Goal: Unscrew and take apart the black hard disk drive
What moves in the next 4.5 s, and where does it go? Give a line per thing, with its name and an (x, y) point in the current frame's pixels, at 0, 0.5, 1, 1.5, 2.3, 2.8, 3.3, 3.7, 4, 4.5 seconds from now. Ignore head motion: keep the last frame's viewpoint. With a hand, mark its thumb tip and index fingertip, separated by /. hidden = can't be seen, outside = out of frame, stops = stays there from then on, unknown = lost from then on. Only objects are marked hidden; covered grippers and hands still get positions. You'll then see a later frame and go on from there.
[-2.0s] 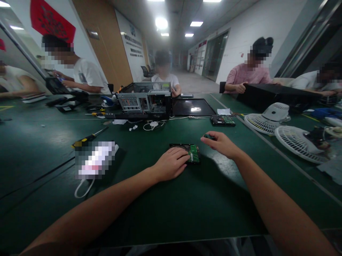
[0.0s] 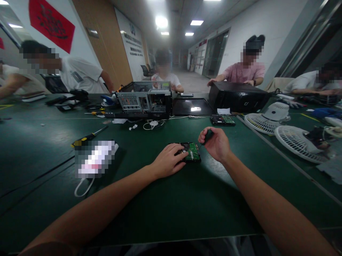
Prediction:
dark green-handled screwdriver: (206, 138) (204, 141) (204, 139) (200, 140) (205, 139) (201, 141) (200, 141) (203, 139) stops
right hand: (211, 127)/(208, 132) (208, 128)/(202, 131) (212, 125)/(200, 131) (207, 129)/(202, 131) (209, 127)/(200, 130) (205, 130)/(201, 131) (206, 130)/(201, 133) (210, 127)/(200, 130) (207, 129)/(203, 132) (210, 127)/(203, 132)

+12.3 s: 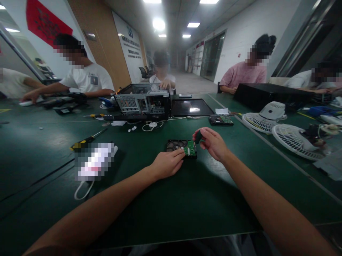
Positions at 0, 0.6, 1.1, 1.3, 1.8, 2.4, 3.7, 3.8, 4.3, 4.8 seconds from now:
right hand: (201, 130)/(197, 132) (204, 128)/(199, 131) (203, 129)/(199, 130) (203, 129)/(197, 129) (203, 129)/(201, 131) (206, 128)/(201, 131) (203, 132)/(197, 136) stops

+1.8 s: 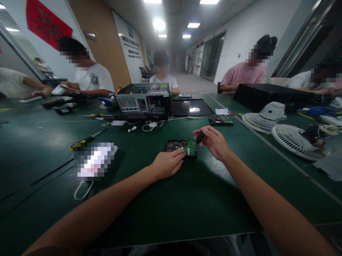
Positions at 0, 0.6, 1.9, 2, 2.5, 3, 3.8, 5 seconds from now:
right hand: (203, 130)/(201, 131) (206, 129)/(201, 132) (203, 132)/(197, 137) (202, 133)/(195, 139) (203, 131)/(198, 138) (202, 130)/(197, 138) (205, 126)/(197, 131) (202, 131)/(198, 133)

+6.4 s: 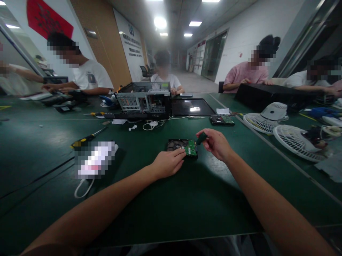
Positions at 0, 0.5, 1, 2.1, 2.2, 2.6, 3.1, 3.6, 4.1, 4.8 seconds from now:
right hand: (204, 129)/(198, 134) (205, 128)/(199, 127) (204, 129)/(204, 132) (205, 126)/(197, 133) stops

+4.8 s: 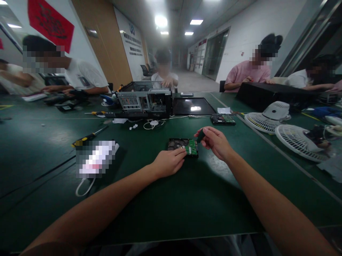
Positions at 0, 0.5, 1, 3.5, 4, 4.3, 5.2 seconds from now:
right hand: (204, 128)/(200, 131) (205, 127)/(199, 129) (201, 129)/(201, 132) (196, 138)/(200, 122) (198, 138)/(200, 122) (198, 138)/(200, 121) (198, 135)/(202, 123)

